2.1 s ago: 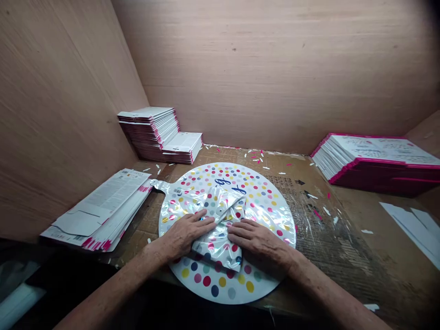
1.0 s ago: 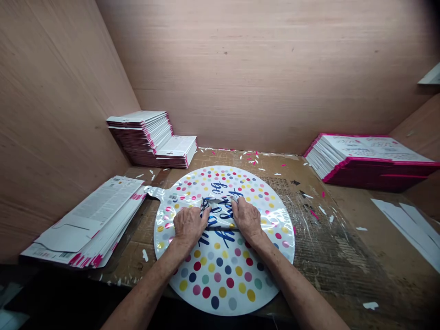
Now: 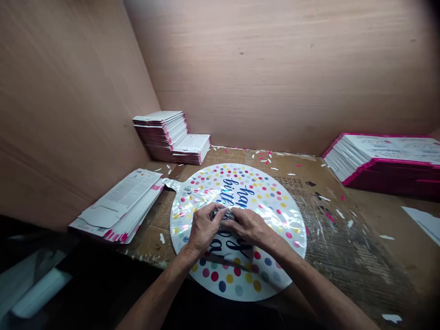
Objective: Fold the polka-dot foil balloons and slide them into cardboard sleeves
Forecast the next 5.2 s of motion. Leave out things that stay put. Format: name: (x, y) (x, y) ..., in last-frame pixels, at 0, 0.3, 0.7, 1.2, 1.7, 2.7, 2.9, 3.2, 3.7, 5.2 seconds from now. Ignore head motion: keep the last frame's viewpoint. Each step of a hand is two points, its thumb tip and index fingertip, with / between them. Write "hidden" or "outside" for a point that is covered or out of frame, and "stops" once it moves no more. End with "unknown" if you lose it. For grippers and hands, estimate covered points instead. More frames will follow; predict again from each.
polka-dot foil balloon: (228, 242) (240, 250) (242, 248) (276, 266) (249, 267) (246, 251) (250, 252) (263, 259) (268, 259) hidden
white and pink cardboard sleeve: (118, 198) (118, 198) (122, 197) (212, 225) (216, 219) (228, 200) (232, 196) (246, 202) (256, 203) (244, 213)
left hand: (227, 209)/(226, 211) (152, 202)/(148, 198) (131, 211)/(131, 216) (230, 208)/(218, 215) (225, 238)/(220, 232) (226, 228)/(229, 224) (227, 224)/(215, 204) (247, 237)/(235, 226) (249, 229)/(240, 220) (220, 216)/(254, 219)
right hand: (227, 223)/(231, 224) (237, 225)/(246, 234) (241, 225)/(247, 235) (275, 248)/(278, 257) (244, 242)/(251, 247) (249, 221)/(255, 229) (256, 220)/(261, 228) (269, 229)/(273, 235) (274, 231)/(275, 237) (242, 244)/(235, 234)

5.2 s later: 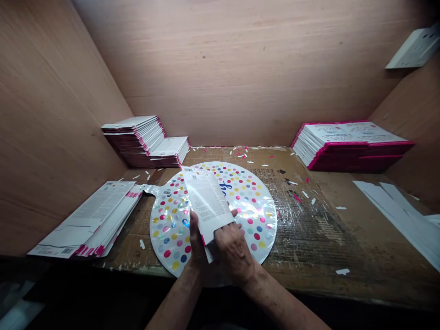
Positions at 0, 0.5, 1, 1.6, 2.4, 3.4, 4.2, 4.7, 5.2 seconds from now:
polka-dot foil balloon: (237, 204) (237, 204) (237, 204) (237, 204) (237, 204) (237, 204) (237, 204) (200, 201) (205, 214)
white and pink cardboard sleeve: (208, 206) (216, 218) (230, 244) (235, 244) (234, 237) (209, 206) (169, 146) stops
left hand: (190, 213)/(226, 211) (195, 210)/(222, 223) (242, 230)/(242, 212) (245, 233)/(243, 214) (233, 282)/(234, 281) unknown
right hand: (213, 235)/(210, 227) (225, 263)/(212, 247) (249, 265)/(243, 263) (233, 260)/(239, 258) (251, 275)/(253, 276) (214, 225)/(216, 229) unknown

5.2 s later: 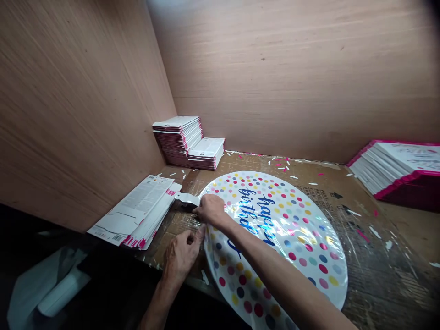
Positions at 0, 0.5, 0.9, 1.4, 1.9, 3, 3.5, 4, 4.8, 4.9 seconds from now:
polka-dot foil balloon: (268, 238) (267, 237) (253, 238) (277, 246) (275, 239) (293, 231) (273, 245) (271, 209) (280, 238) (279, 218)
left hand: (198, 229)/(196, 244) (194, 207)/(191, 206) (236, 236)/(225, 246) (281, 212)/(268, 197) (253, 284)/(241, 289) (303, 260)/(261, 224) (261, 240)/(259, 224) (256, 218)/(255, 215) (243, 225)/(252, 225) (245, 212)/(242, 222)
right hand: (196, 211)/(199, 211) (211, 202)/(212, 208) (266, 205)/(270, 212) (309, 219)/(311, 229) (287, 238)/(284, 224) (305, 285)/(363, 269) (337, 304)/(311, 267) (305, 176)/(297, 177) (326, 236)/(309, 231) (316, 211)/(308, 216)

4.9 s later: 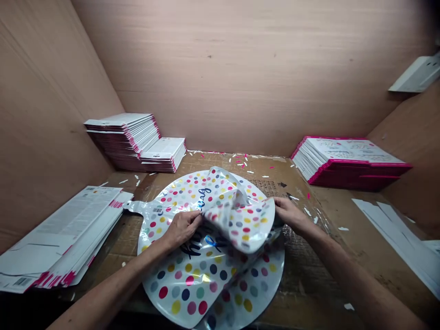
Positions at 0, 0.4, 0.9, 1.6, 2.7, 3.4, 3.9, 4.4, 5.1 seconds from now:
polka-dot foil balloon: (237, 215) (239, 202) (241, 202) hidden (210, 239) (214, 221) (218, 241) (215, 216) (205, 269)
left hand: (203, 216)/(202, 227) (207, 204)/(203, 212) (234, 200)/(225, 186) (217, 186)/(211, 180) (187, 260)/(197, 241) (200, 232)/(201, 216) (193, 244)/(215, 238) (201, 222)/(195, 218) (167, 226)/(165, 221)
right hand: (265, 205)/(261, 210) (273, 211)/(274, 219) (266, 207)/(270, 213) unknown

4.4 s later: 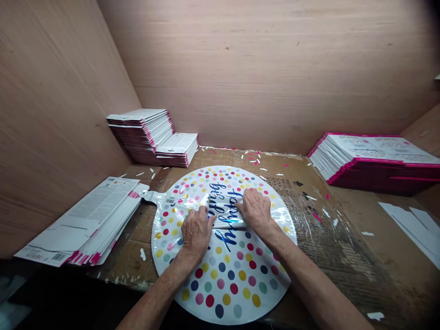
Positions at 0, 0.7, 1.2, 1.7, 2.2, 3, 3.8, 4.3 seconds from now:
polka-dot foil balloon: (225, 211) (217, 260) (239, 263) (265, 270) (235, 272) (232, 253) (232, 271) hidden
white and pink cardboard sleeve: (82, 218) (82, 218) (88, 215) (177, 223) (202, 222) (211, 204) (225, 209) (229, 225)
left hand: (211, 216)/(205, 212) (180, 217)/(178, 212) (103, 227)/(99, 234) (192, 216)/(183, 222) (208, 242)/(206, 234) (213, 232)/(211, 227) (200, 222)/(234, 214) (207, 220)/(242, 227)
right hand: (234, 201)/(239, 199) (212, 232)/(221, 241) (235, 232)/(240, 242) (260, 242)/(256, 242) (230, 242)/(233, 248) (234, 219)/(238, 228) (237, 273)/(225, 254) (227, 264)/(219, 248)

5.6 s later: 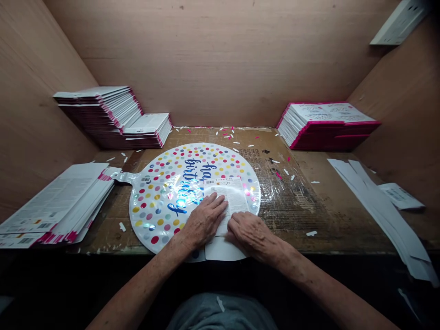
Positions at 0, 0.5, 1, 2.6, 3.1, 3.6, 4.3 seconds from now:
white and pink cardboard sleeve: (225, 218) (223, 215) (218, 207) (162, 162) (135, 117) (136, 121) (136, 121)
left hand: (223, 214)/(230, 206) (226, 263)/(221, 245) (212, 231)/(209, 228) (150, 176)/(150, 178) (130, 133)/(130, 143) (139, 214)/(140, 218) (141, 190)/(136, 192)
right hand: (228, 236)/(235, 236) (240, 260)/(235, 245) (231, 245)/(232, 228) (166, 218)/(171, 217) unknown

